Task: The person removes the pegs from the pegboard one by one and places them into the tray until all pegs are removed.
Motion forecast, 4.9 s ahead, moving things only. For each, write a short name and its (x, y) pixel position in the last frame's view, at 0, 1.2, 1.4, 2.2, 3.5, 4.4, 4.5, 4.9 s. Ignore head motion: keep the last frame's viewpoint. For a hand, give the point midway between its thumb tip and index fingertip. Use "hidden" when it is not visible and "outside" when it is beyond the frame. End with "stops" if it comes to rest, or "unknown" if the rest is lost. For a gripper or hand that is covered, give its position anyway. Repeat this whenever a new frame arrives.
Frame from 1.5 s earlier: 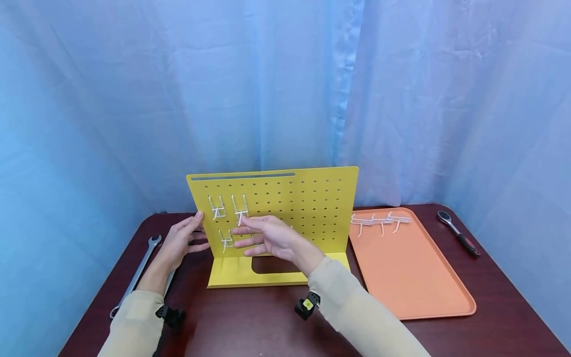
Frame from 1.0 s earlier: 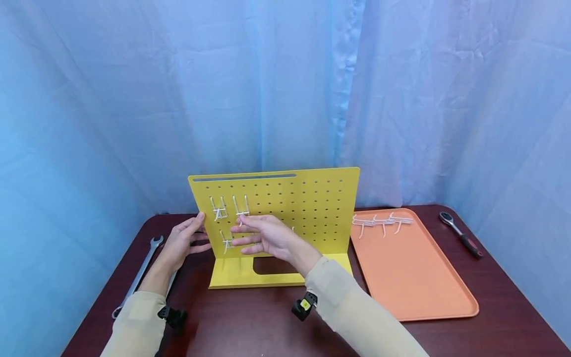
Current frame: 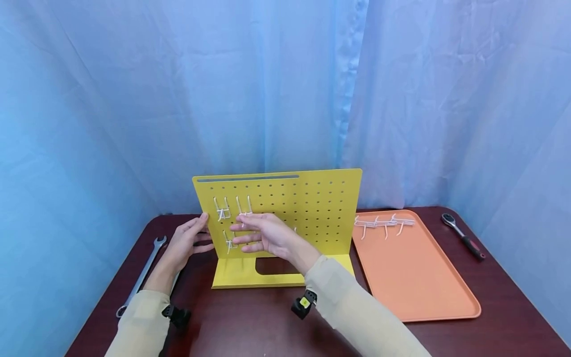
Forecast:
white pegboard hook: (244, 212) (243, 210) (246, 209) (269, 211) (361, 209) (385, 213) (384, 216) (378, 228)
right hand: (243, 219) (242, 220) (245, 220) (267, 226) (360, 224) (382, 221) (383, 225) (380, 234)

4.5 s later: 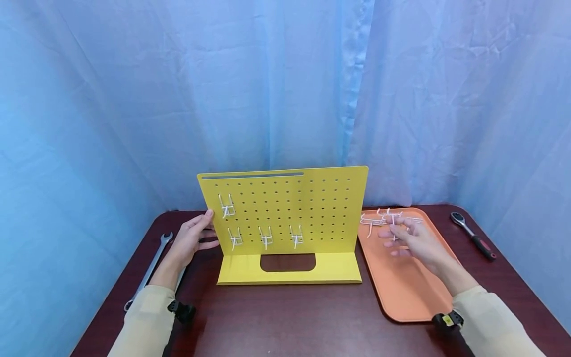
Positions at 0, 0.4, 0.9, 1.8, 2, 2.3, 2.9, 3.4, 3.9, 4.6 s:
white pegboard hook: (391, 214) (385, 226) (382, 229) (378, 235) stops
right hand: (390, 223) (386, 233) (384, 238) (384, 243) (384, 244) (385, 245) (385, 245) (366, 225) (328, 213) (271, 213)

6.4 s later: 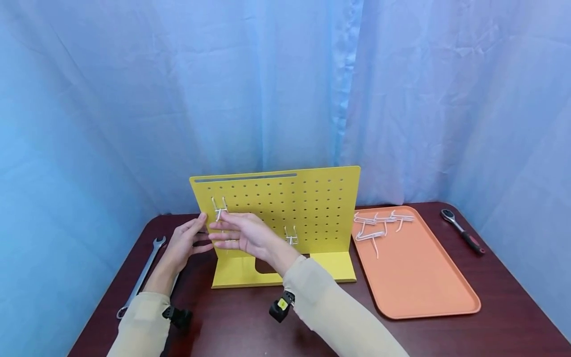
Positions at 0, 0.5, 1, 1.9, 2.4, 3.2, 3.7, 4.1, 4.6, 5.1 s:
white pegboard hook: (220, 209) (220, 209) (220, 209) (217, 208) (228, 206) (265, 201) (304, 192) (338, 195) (386, 205) (402, 217)
right hand: (223, 217) (220, 214) (217, 215) (217, 217) (228, 217) (265, 214) (303, 205) (338, 209) (384, 217) (401, 228)

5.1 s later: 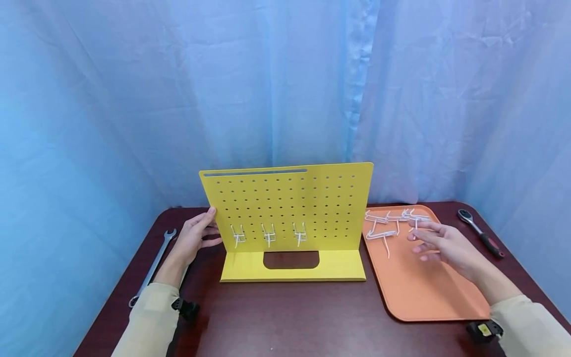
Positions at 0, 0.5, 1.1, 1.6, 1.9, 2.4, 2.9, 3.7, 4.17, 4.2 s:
white pegboard hook: (416, 217) (413, 231) (408, 236) stops
right hand: (414, 228) (411, 240) (413, 243) (413, 243) (414, 244) (415, 243) (414, 241) (353, 242) (319, 237) (317, 237)

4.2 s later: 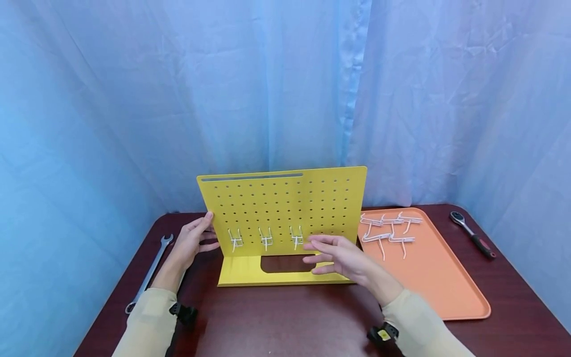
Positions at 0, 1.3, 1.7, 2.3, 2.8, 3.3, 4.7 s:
white pegboard hook: (296, 236) (296, 236) (296, 235) (296, 236) (295, 236) (295, 236) (324, 227)
right hand: (314, 240) (294, 241) (295, 242) (295, 242) (294, 243) (295, 243) (326, 237)

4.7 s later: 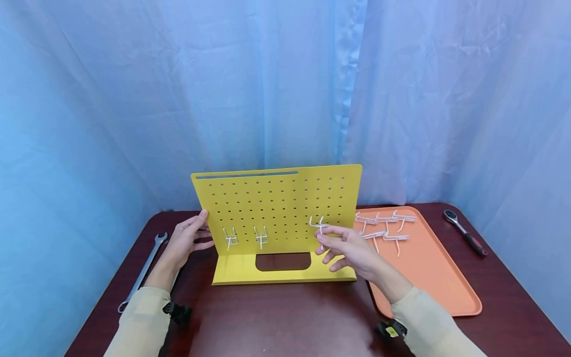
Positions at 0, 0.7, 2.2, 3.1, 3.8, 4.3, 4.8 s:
white pegboard hook: (319, 225) (378, 223) (424, 232) (421, 231) (416, 234) stops
right hand: (321, 236) (375, 233) (417, 239) (419, 238) (419, 240) (410, 236) (369, 234)

